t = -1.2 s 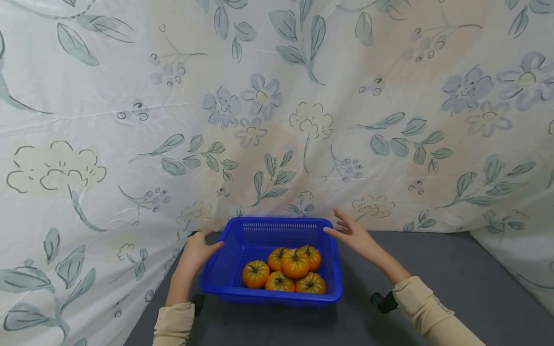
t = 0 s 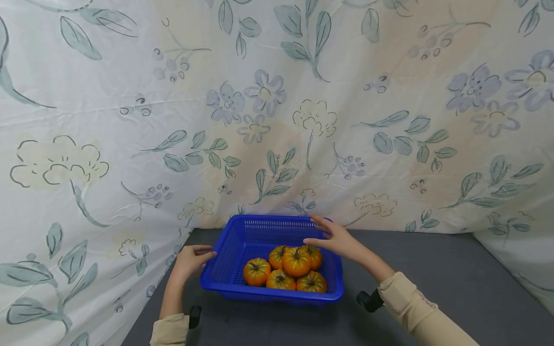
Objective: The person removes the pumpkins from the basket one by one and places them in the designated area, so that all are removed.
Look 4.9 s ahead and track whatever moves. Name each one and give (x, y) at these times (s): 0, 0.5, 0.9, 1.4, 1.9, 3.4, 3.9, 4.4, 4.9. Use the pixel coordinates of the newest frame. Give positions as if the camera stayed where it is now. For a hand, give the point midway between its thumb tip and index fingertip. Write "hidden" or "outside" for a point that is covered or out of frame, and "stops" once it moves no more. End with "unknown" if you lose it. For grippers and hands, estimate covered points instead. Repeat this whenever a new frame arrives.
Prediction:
right hand: (309, 227) (299, 227) (293, 230) (291, 237) (290, 243) (292, 255) (293, 260) stops

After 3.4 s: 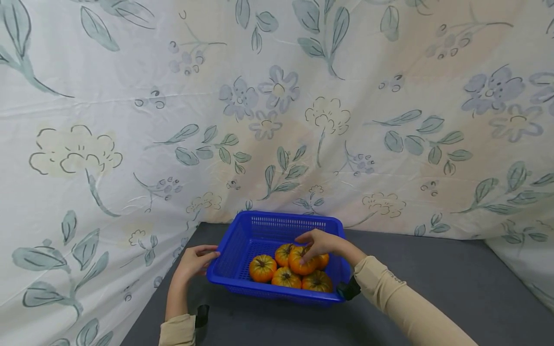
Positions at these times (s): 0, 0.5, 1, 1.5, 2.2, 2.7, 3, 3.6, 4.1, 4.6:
small orange pumpkin: (303, 260) (302, 261) (301, 260) (300, 259) (301, 252) (304, 244) (310, 239) (323, 231) (339, 227) (354, 228)
right hand: (299, 253) (300, 258) (304, 259) (303, 259) (305, 252) (308, 245) (313, 239) (326, 230) (344, 226) (357, 228)

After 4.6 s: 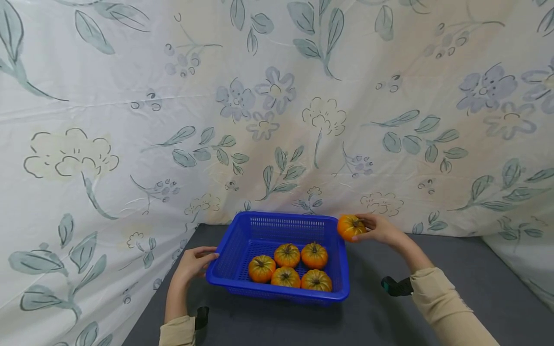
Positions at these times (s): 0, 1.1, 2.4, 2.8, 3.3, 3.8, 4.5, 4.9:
small orange pumpkin: (351, 228) (363, 244) (366, 255) stops
right hand: (355, 227) (368, 244) (371, 254) (370, 253) (370, 245) (361, 232) (345, 219) (333, 213)

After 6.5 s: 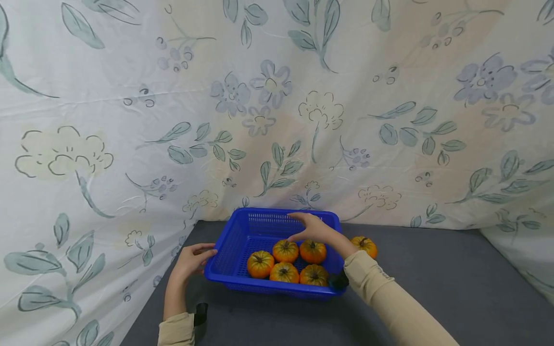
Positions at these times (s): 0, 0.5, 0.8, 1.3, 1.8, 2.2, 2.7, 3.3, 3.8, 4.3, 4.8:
right hand: (289, 227) (278, 236) (272, 240) (267, 250) (264, 255) (262, 256) (261, 257) (261, 260) (260, 263) stops

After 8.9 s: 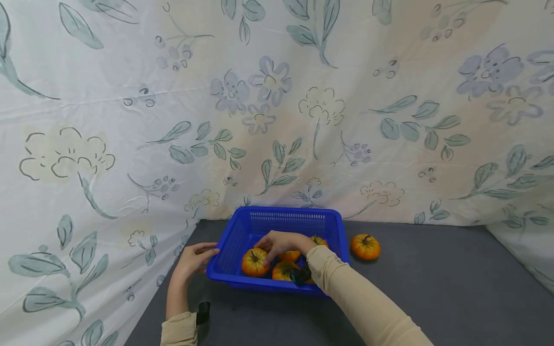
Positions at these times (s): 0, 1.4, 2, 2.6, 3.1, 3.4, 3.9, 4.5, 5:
small orange pumpkin: (255, 262) (272, 237) (293, 227) (319, 219) (341, 218) (353, 217) (371, 222) (389, 232) (395, 244)
right hand: (259, 257) (279, 233) (301, 224) (328, 216) (351, 215) (363, 215) (383, 221) (401, 232) (406, 242)

